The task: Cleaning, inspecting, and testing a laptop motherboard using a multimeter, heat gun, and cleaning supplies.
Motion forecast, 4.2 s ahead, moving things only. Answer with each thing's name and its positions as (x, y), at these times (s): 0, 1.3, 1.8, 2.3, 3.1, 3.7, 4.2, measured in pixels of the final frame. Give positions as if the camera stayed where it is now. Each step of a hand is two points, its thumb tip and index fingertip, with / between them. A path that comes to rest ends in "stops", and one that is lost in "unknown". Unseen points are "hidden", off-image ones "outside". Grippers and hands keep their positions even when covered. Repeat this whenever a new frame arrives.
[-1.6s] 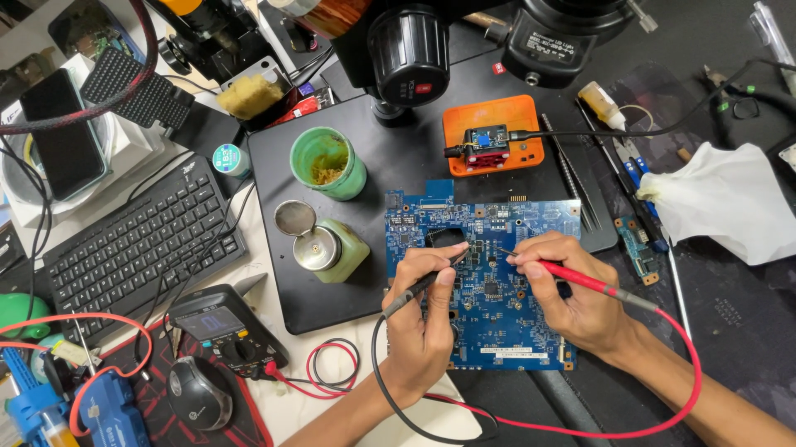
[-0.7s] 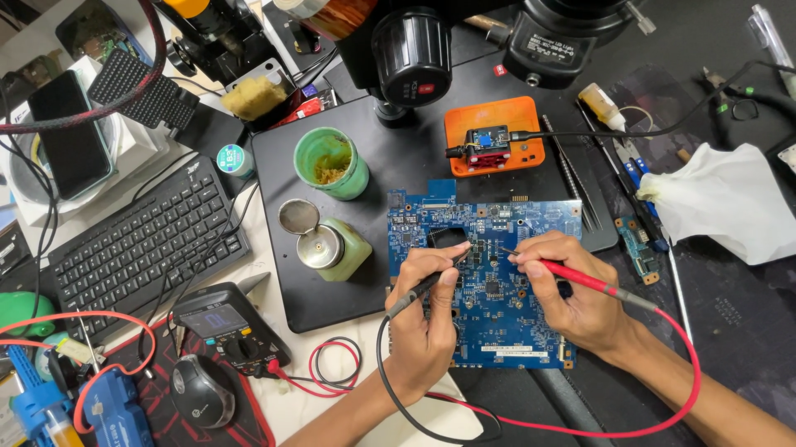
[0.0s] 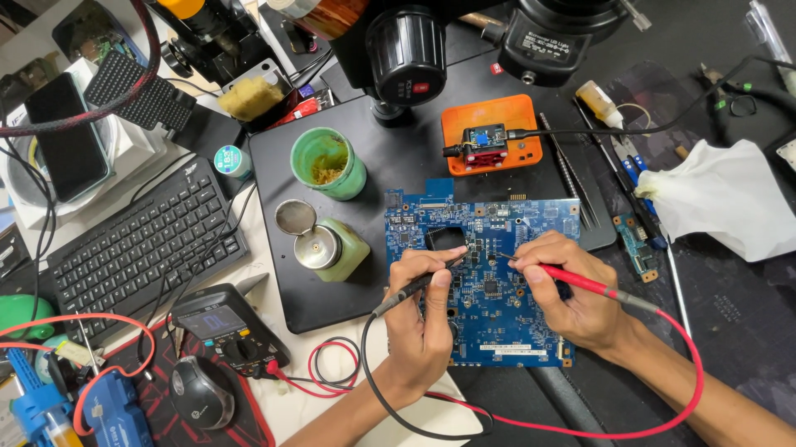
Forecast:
red multimeter probe: (577, 281) (594, 286) stops
black multimeter probe: (417, 284) (444, 183) (447, 175) (444, 170) (442, 168) stops
left hand: (443, 272)/(441, 267) (442, 186)/(456, 145) (446, 185)/(455, 158) (438, 182)/(450, 132) (437, 177)/(445, 150) (438, 177)/(445, 162) (431, 181)/(441, 146)
right hand: (528, 267)/(524, 263) (545, 258)/(540, 257) (552, 259)/(545, 255) stops

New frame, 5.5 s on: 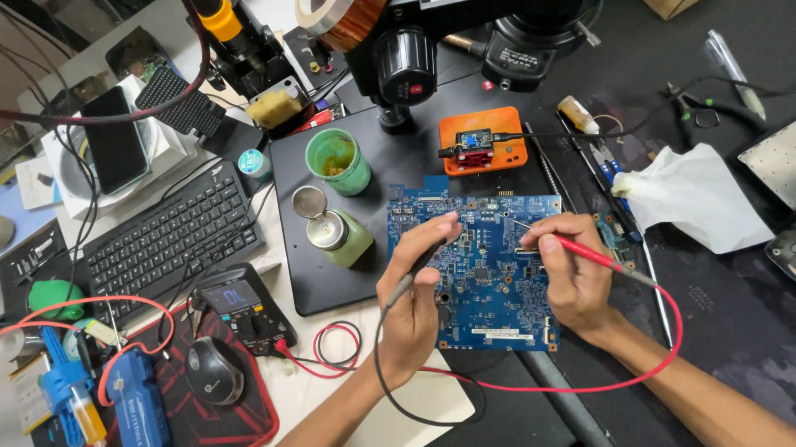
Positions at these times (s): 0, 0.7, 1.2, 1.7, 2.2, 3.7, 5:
red multimeter probe: (587, 253) (551, 268) (556, 268) (554, 269) (554, 269) (552, 270) (523, 285)
black multimeter probe: (422, 260) (407, 279) (412, 282) (415, 282) (415, 284) (351, 312) (354, 317)
left hand: (445, 272)/(455, 231) (431, 269)/(432, 255) (437, 272)/(439, 257) (441, 270)/(443, 253) (442, 271)/(444, 256) (375, 293)/(369, 290) (380, 294)/(370, 287)
right hand: (548, 238)/(542, 232) (509, 259)/(505, 248) (514, 253)/(514, 246) (513, 255)/(512, 248) (512, 255)/(511, 250) (510, 256)/(511, 250) (485, 280)/(495, 259)

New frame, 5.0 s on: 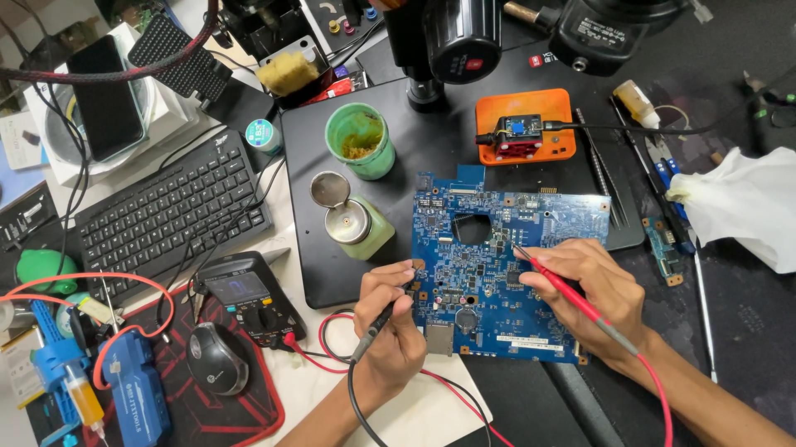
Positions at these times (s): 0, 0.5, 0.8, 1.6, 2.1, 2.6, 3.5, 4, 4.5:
red multimeter probe: (570, 294) (562, 303) (560, 302) (561, 306) (588, 321) (498, 308) (352, 315) (345, 338) (336, 353)
black multimeter probe: (382, 319) (382, 318) (383, 318) (385, 317) (386, 310) (469, 304) (347, 309) (342, 333) (329, 352)
left hand: (410, 295)/(400, 287) (412, 295)/(400, 287) (411, 294)/(399, 286) (413, 295)/(401, 288) (415, 298)/(407, 290) (479, 339)/(485, 318) (132, 391)/(164, 371) (205, 352)/(189, 309) (209, 373)/(187, 310)
right hand: (525, 284)/(539, 262) (516, 284)/(534, 266) (514, 285)/(536, 276) (516, 284)/(540, 282) (546, 298)/(553, 278) (486, 340)/(493, 276) (340, 380)/(307, 312) (331, 382)/(320, 313) (347, 408)/(324, 341)

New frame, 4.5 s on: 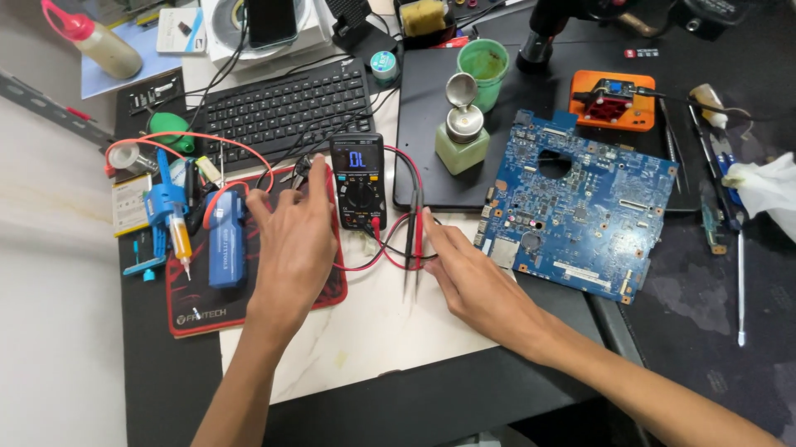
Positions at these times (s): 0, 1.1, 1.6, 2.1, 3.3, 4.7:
red multimeter probe: (419, 236) (468, 223) stops
black multimeter probe: (409, 238) (464, 222) stops
blue laptop motherboard: (577, 206) (603, 226) (594, 234) (594, 236) (635, 265) (580, 267)
metal tweezers: (673, 147) (673, 147) (688, 132) outside outside outside
left hand: (316, 221)/(318, 160) (551, 224)/(541, 188) (543, 242)/(545, 195) (542, 248)/(543, 199) (571, 246)/(576, 216) (536, 217)/(541, 205)
right hand: (429, 269)/(423, 210) (686, 258)/(704, 241) (714, 151)/(718, 143) outside (736, 279)/(738, 263) (716, 313)/(697, 295)

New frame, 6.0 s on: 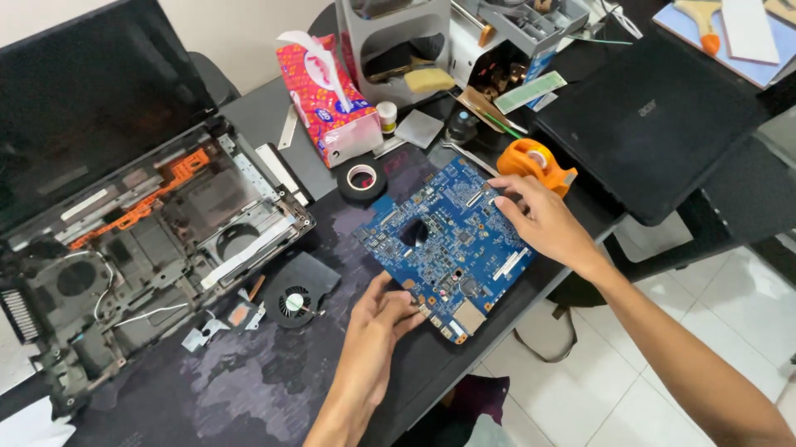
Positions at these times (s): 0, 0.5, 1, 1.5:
blue laptop motherboard: (450, 246) (458, 238) (477, 276) (477, 276)
left hand: (404, 296)/(409, 272) (425, 283)/(414, 259) (405, 324)/(405, 295) (227, 402)/(247, 376)
right hand: (498, 202)/(491, 184) (496, 202)/(497, 170) (411, 216)/(411, 202) (252, 336)/(229, 318)

